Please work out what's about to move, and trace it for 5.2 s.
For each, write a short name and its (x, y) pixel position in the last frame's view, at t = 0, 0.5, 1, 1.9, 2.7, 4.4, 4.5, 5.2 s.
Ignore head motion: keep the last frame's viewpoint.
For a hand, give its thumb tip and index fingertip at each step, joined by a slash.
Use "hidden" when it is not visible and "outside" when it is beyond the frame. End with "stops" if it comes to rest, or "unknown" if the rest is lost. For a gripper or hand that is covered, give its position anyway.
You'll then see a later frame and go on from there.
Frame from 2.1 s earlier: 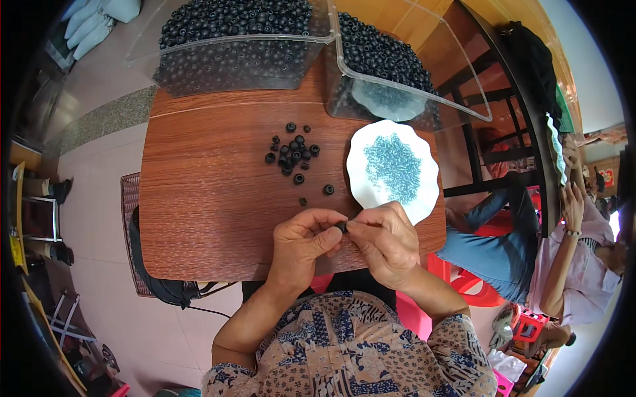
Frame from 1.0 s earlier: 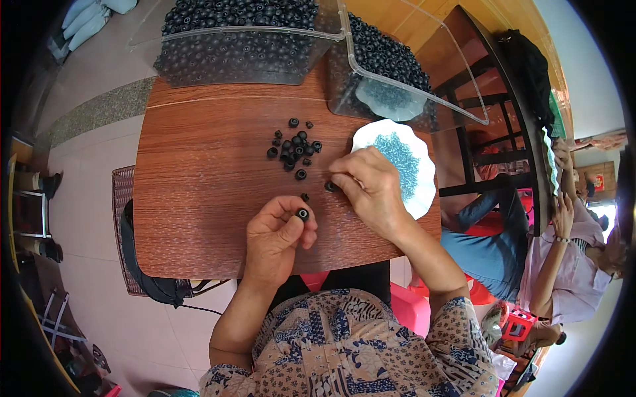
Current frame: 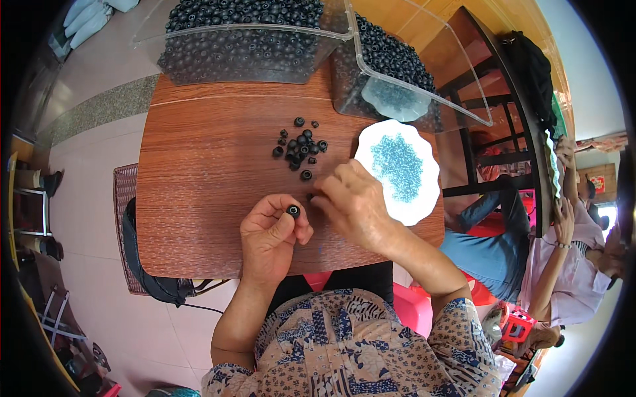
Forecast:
large black bead: (293, 211) (297, 214) (308, 214) (340, 217) (352, 214) hidden hidden hidden
small black insert: (310, 198) (318, 202) (328, 208) hidden hidden hidden hidden hidden
left hand: (288, 215)/(293, 203) (291, 217)/(297, 209) (305, 218)/(308, 208) (342, 223)/(338, 209) (347, 214)/(348, 207) (298, 159)/(301, 134) (301, 173)/(303, 151) (327, 233)/(329, 224)
right hand: (322, 198)/(323, 187) (319, 210)/(320, 201) (334, 211)/(335, 199) (357, 221)/(353, 210) (359, 220)/(362, 198) (340, 196)/(337, 185) (340, 197)/(337, 185) (354, 244)/(353, 222)

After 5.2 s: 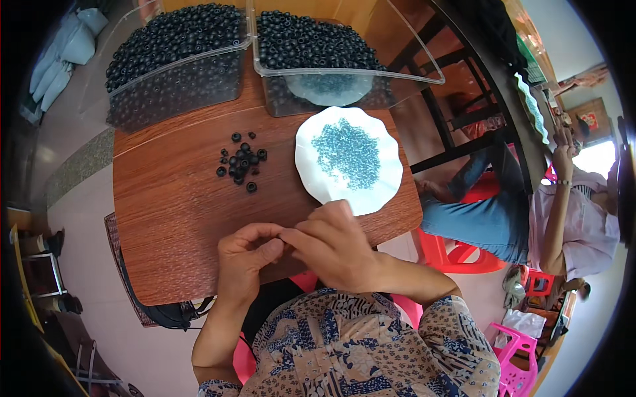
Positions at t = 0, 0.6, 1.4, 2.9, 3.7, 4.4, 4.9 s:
large black bead: hidden (292, 233) (291, 223) (260, 229) (267, 224) (274, 226) (274, 223)
small black insert: (254, 172) (254, 172) (254, 172) hidden (273, 220) stops
left hand: (280, 239)/(283, 230) (291, 235)/(293, 225) (289, 228)/(292, 213) (255, 235)/(259, 220) (265, 230)/(267, 214) (272, 232)/(273, 215) (274, 229)/(275, 213)
right hand: (309, 245)/(297, 225) (339, 183)/(344, 179) (311, 224)/(304, 218) (270, 175)/(263, 173) (281, 226)/(277, 214) (288, 226)/(279, 217) (288, 221)/(281, 215)

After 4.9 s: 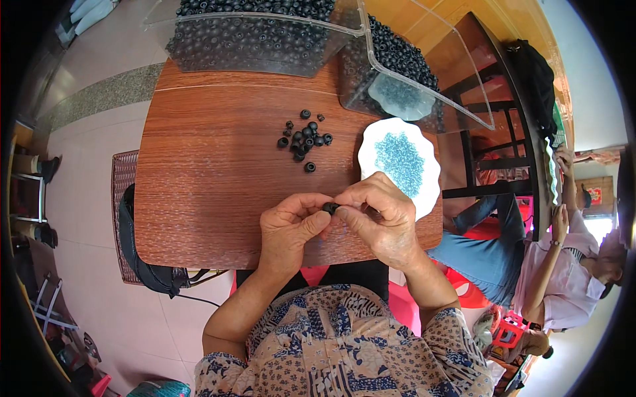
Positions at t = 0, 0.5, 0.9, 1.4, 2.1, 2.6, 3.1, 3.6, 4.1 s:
large black bead: (329, 208) (329, 207) (328, 201) (308, 159) (270, 82) hidden hidden hidden hidden
large black bead: (309, 167) (309, 167) (309, 167) (309, 167) (309, 167) (309, 167) (313, 181) (318, 196) (322, 213)
left hand: (327, 214)/(328, 199) (326, 213)/(328, 199) (323, 204)/(326, 194) (318, 200)/(321, 193) (269, 92)/(267, 78) (284, 45)/(292, 28) (305, 180)/(310, 173) (311, 204)/(316, 193) (332, 219)/(326, 208)
right hand: (343, 210)/(343, 202) (341, 213)/(341, 199) (335, 211)/(336, 191) (326, 208)/(325, 192) (336, 188)/(339, 167) (376, 182)/(380, 171) (408, 178)/(412, 169) (383, 185)/(383, 180) (385, 186)/(383, 178)

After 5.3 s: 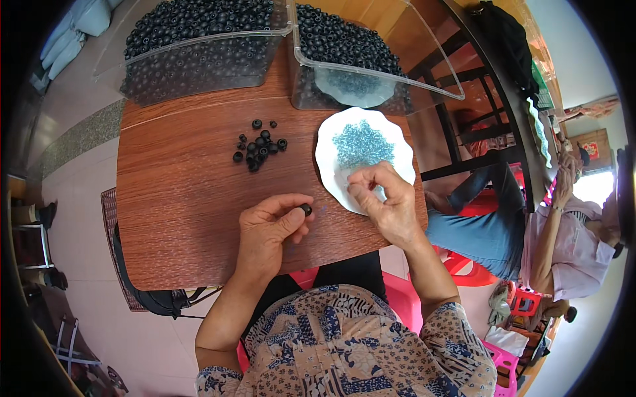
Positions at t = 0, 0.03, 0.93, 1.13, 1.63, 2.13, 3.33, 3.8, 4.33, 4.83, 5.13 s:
large black bead: (305, 209) (305, 209) (297, 211) (281, 206) (283, 207) (283, 205) (289, 210) (290, 207) (287, 202) (285, 200) (273, 194)
small black insert: (273, 124) (273, 124) (273, 124) (273, 124) (281, 135) (291, 148) (294, 213) (295, 206) hidden hidden hidden
left hand: (302, 210)/(305, 199) (302, 210)/(306, 198) (293, 214)/(298, 201) (275, 208)/(282, 198) (276, 208)/(283, 200) (275, 208)/(283, 199) (285, 214)/(289, 200) (285, 209)/(289, 198) (278, 201)/(286, 193) (274, 198)/(286, 193) (272, 197)/(284, 192)
right hand: (355, 188)/(354, 180) (351, 194)/(350, 185) (305, 211)/(310, 209) (284, 152)/(287, 145) (282, 123)/(289, 119) (295, 153)/(303, 147) (298, 214)/(294, 207) (299, 211)/(293, 201) (294, 210)/(289, 194) (286, 204)/(287, 192) (282, 202)/(280, 194)

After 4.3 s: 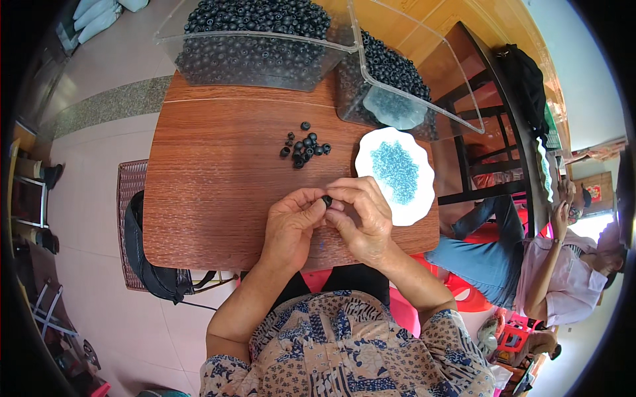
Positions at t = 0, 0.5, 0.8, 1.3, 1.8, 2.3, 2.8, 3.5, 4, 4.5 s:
large black bead: (326, 200) (324, 199) (316, 191) (299, 177) hidden hidden hidden hidden hidden hidden
large black bead: (284, 152) (284, 152) (284, 152) (284, 152) (284, 152) (285, 153) (307, 188) (325, 210) (338, 226) (339, 221)
left hand: (319, 198)/(326, 193) (314, 196)/(324, 193) (312, 195)/(323, 192) (297, 177)/(300, 168) (254, 13)/outside (282, 163)/(285, 148) (303, 194)/(303, 173) (335, 223)/(340, 216) stops
right hand: (332, 209)/(334, 192) (324, 202)/(332, 190) (322, 200)/(324, 191) (333, 208)/(341, 183) (346, 217)/(350, 198) (343, 220)/(346, 207) (340, 220)/(343, 204) (345, 235)/(349, 220) (389, 194)/(388, 187) (383, 200)/(385, 196)

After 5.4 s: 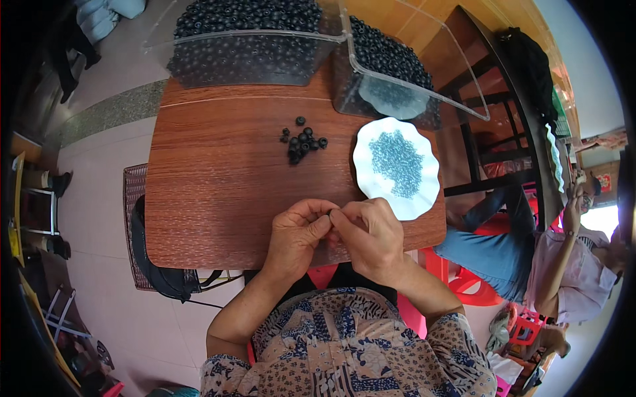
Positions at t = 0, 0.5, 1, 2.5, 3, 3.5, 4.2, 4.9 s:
small black insert: (285, 132) (285, 132) hidden (330, 212) hidden hidden hidden hidden
left hand: (328, 217)/(334, 206) (313, 217)/(320, 210) (317, 217)/(324, 208) (323, 217)/(324, 202) (323, 214)/(328, 202) (321, 213)/(328, 203) (324, 221)/(327, 206) (319, 214)/(323, 204)
right hand: (345, 228)/(339, 216) (313, 132)/(308, 124) (294, 128)/(291, 128) (334, 219)/(335, 209) (333, 219)/(336, 205) (330, 219)/(334, 203) (337, 214)/(333, 206) (329, 216)/(332, 202)

